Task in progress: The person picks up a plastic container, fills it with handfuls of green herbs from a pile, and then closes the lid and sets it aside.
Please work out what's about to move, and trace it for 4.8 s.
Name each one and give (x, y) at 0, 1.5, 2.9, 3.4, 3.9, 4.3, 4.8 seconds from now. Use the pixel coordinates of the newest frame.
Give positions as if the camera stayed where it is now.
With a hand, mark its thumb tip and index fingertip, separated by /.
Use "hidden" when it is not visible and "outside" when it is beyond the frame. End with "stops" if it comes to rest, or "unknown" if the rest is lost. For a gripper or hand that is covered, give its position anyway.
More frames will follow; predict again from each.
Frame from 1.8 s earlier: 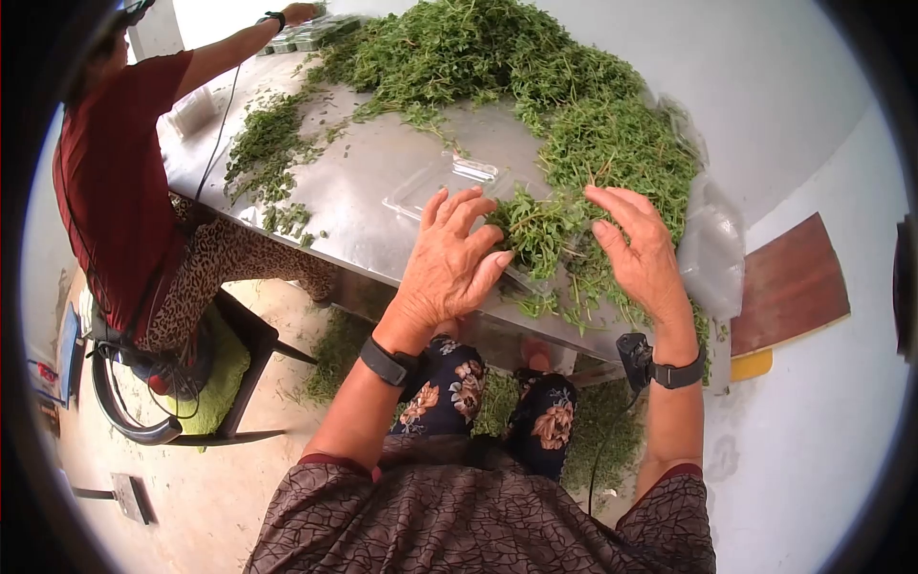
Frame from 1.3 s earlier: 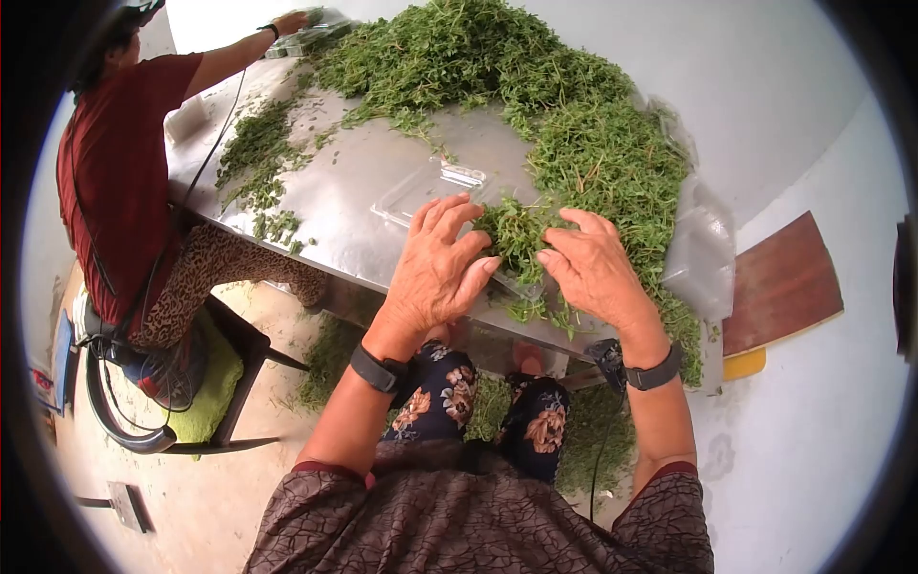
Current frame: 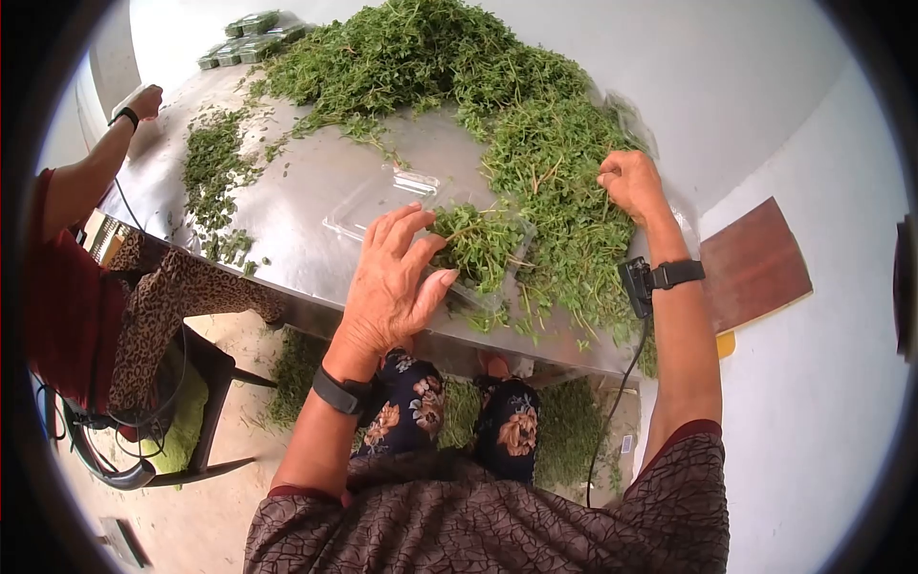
left hand: (451, 274)/(439, 243) (448, 275)/(432, 219) (455, 280)/(436, 235) stops
right hand: (598, 179)/(602, 177) (524, 224)/(518, 191) (473, 231)/(471, 207) (538, 209)/(529, 181) (505, 274)/(511, 239) (526, 246)/(530, 216) (496, 241)/(495, 220)

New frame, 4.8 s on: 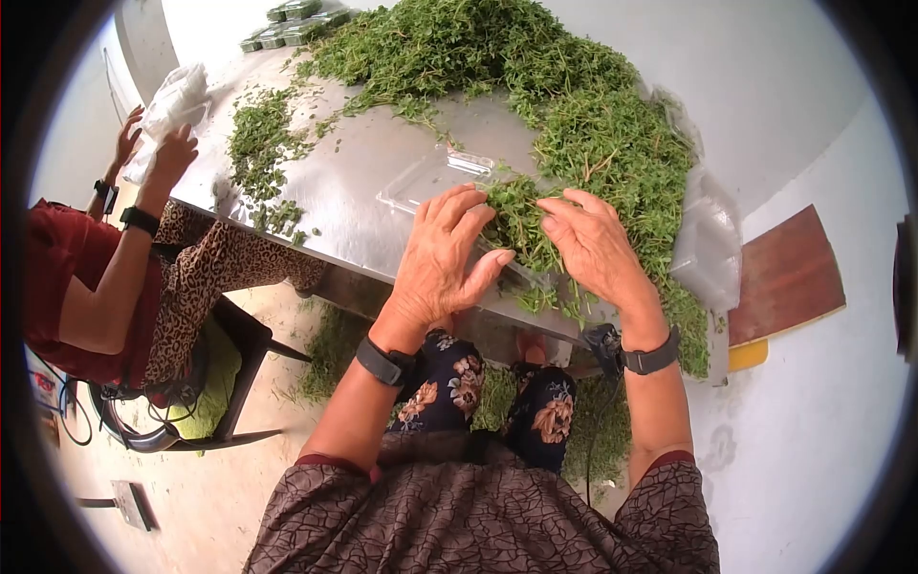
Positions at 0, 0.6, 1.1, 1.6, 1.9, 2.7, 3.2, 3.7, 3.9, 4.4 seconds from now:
clear plastic clamshell container: (488, 218) (486, 233) (499, 229) (496, 231) (488, 226) (543, 226) (547, 227) (537, 217) (546, 216) (549, 261)
bunch of green herbs: (524, 225) (524, 229) (535, 224) (531, 228) (529, 224) (553, 242) (550, 230) (542, 236) (542, 227) (549, 259)
left hand: (501, 254)/(490, 212) (450, 222)/(457, 194) (482, 244)/(487, 220) (402, 236)/(412, 196) (385, 227)/(404, 200) (513, 243)/(561, 208) (512, 253)/(512, 216) (486, 208)/(467, 175) (495, 202)/(482, 179) (492, 223)/(485, 233)
right hand: (550, 223)/(548, 203) (571, 293)/(574, 253) (528, 290)/(539, 266) (558, 301)/(569, 267) (541, 298)/(551, 264) (558, 294)/(593, 250) (572, 285)/(600, 238) (606, 258)/(594, 233) (608, 263)/(594, 236) (611, 266)/(596, 237)

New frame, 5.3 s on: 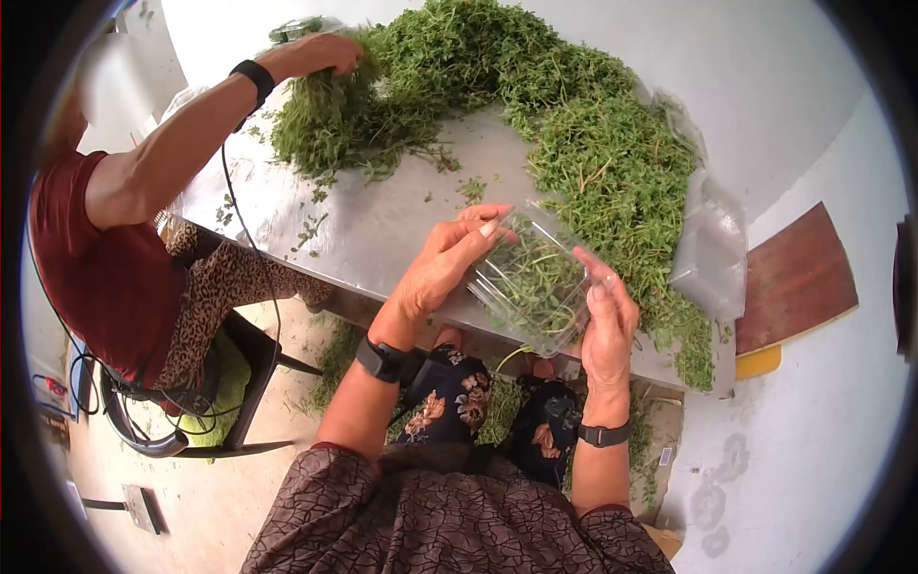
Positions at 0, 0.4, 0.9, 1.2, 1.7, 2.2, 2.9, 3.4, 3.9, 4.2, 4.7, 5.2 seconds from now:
clear plastic clamshell container: (534, 278) (532, 280) (526, 288) (529, 284) (532, 281) (539, 274) (517, 251) (496, 288) stops
bunch of green herbs: (534, 278) (533, 280) (526, 287) (529, 283) (532, 279) (539, 274) (519, 261) (515, 285) stops
small sprig of green herbs: hidden hidden hidden hidden hidden hidden hidden (628, 233) (607, 198) (550, 224) (535, 255) hidden
left hand: (492, 226)/(514, 244) (489, 236)/(510, 236) (486, 245)/(502, 202) (490, 242)/(505, 203) (477, 224)/(484, 197) (479, 234)/(485, 208) (437, 217)/(450, 193) (434, 213)/(441, 186) (440, 216)/(444, 192) (440, 215)/(446, 195) (439, 210)/(452, 198) (436, 210)/(451, 201)
right hand: (595, 282)/(582, 254) (591, 282)/(584, 254) (587, 291)/(578, 262) (587, 290)/(577, 261) (591, 286)/(584, 257) (606, 274)/(612, 256) (620, 205)/(638, 180) (638, 225)/(637, 222) (624, 185)/(615, 171) (553, 223)/(543, 219) (544, 252)/(535, 237) (538, 269)/(532, 230)

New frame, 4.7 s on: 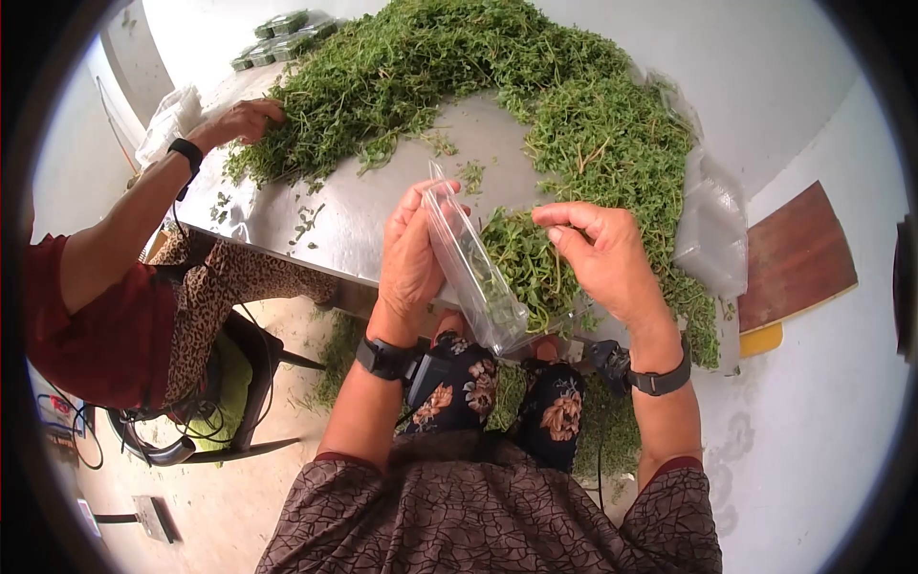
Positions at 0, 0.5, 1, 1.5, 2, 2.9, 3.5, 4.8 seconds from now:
right hand: (548, 233)/(539, 218) (543, 250)/(536, 211) (535, 273)/(534, 235) (591, 278)/(594, 242) (573, 312)/(574, 278) (577, 284)/(578, 252) (567, 286)/(566, 255) (587, 296)/(579, 280)

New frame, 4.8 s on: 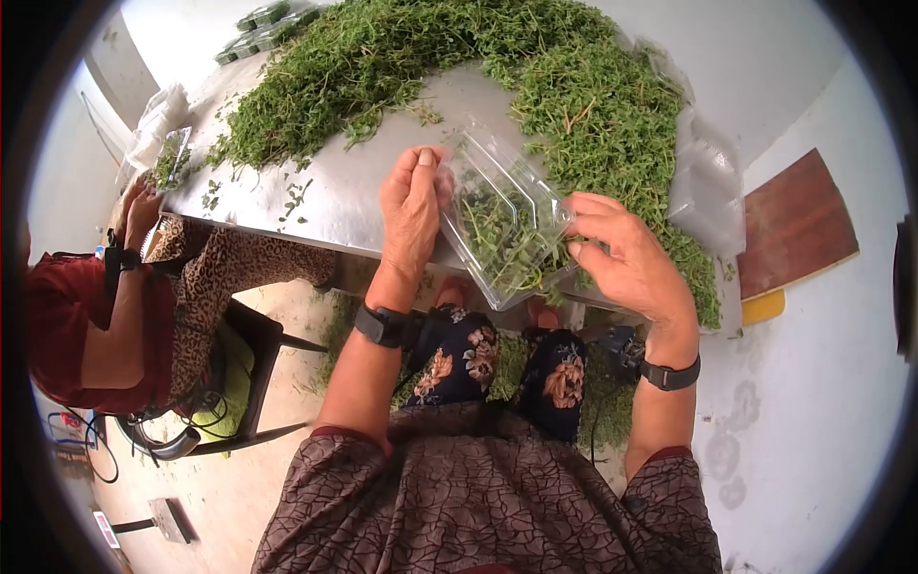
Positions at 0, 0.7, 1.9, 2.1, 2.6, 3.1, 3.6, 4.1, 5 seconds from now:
clear plastic clamshell container: (506, 220) (506, 218) (514, 219) (515, 217) (531, 207) (531, 233) (525, 328) (538, 374) (536, 309)
bunch of green herbs: (509, 238) (506, 234) (511, 222) (511, 220) (531, 209) (529, 235) (525, 325) (538, 371) (533, 307)
left hand: (424, 149)/(444, 154) (428, 149)/(447, 156) (429, 154)/(449, 160) (428, 159)/(449, 163) (455, 156)/(460, 162) (466, 185)/(468, 184) (466, 308)/(463, 275) (486, 378)/(477, 349) (480, 315)/(477, 261)
right hand: (578, 251)/(569, 235) (546, 253)/(548, 233) (558, 258)/(589, 213) (545, 248)/(581, 204) (568, 232)/(602, 202) (599, 254)/(605, 202) (591, 326)/(589, 291) (608, 387)/(611, 359) (609, 335)/(625, 299)

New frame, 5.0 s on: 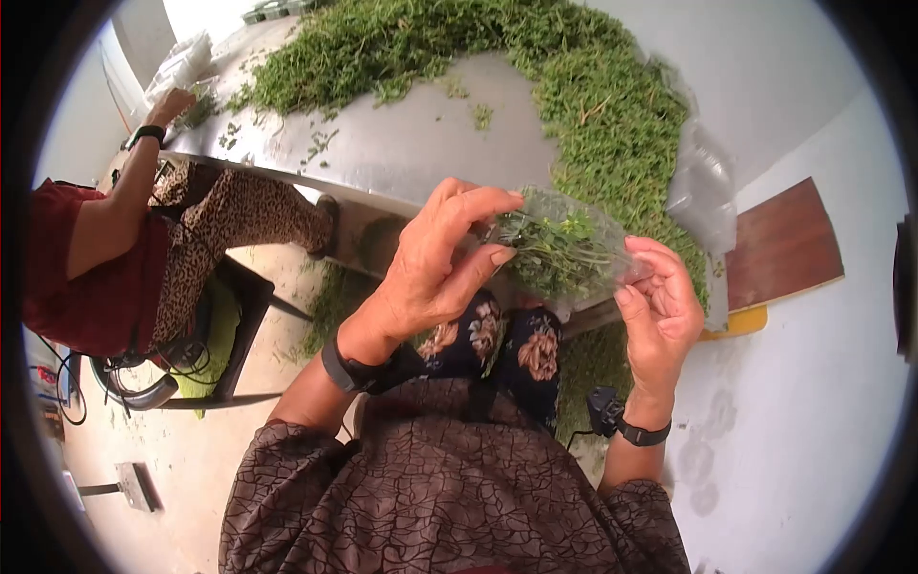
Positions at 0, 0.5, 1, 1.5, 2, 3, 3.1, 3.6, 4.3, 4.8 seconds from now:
clear plastic clamshell container: (556, 251) (559, 204) (549, 196) (554, 196) (549, 196) (550, 190) (551, 190) (545, 202) (546, 196) (554, 198)
bunch of green herbs: (554, 250) (557, 201) (548, 196) (550, 196) (548, 198) (548, 195) (548, 195) (544, 204) (546, 200) (554, 201)
left hand: (503, 252)/(512, 195) (517, 189)/(519, 143) (523, 197)/(524, 149) (526, 196)/(524, 143) (528, 179)/(533, 149) (517, 164)/(521, 159) (518, 167)/(522, 167) (498, 182)/(499, 171) (507, 181)/(512, 189) (505, 167)/(508, 162)
right hand: (618, 288)/(634, 254) (610, 223)/(627, 186) (582, 200)/(576, 156) (576, 189)/(584, 178) (573, 192)/(586, 182) (576, 191)/(587, 180) (575, 192)/(586, 181) (577, 190)/(584, 179) (577, 191)/(585, 180) (592, 182)/(599, 166)

